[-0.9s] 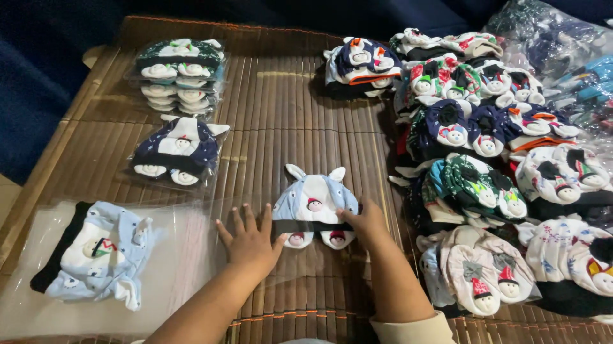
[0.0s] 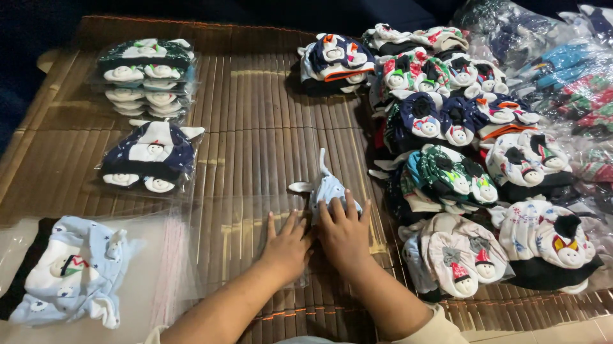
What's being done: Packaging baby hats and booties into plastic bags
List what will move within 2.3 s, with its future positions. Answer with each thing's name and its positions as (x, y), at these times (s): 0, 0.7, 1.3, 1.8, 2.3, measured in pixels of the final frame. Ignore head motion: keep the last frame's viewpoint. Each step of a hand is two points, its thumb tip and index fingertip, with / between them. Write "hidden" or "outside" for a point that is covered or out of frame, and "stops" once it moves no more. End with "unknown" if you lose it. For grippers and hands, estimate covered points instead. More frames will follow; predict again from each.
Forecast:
light blue baby hat and booties set: (332, 201) (334, 197) (373, 216) (340, 257) (348, 239)
clear plastic bag: (251, 239) (248, 237) (269, 196) (263, 192) (260, 192)
left hand: (306, 253)/(309, 238) (297, 251)/(290, 233) (289, 228)/(309, 215) (287, 235)/(296, 219) (294, 245)/(298, 229)
right hand: (322, 217)/(322, 200) (333, 243)/(325, 213) (391, 253)/(371, 227) (379, 274)/(344, 263) (380, 256)/(352, 235)

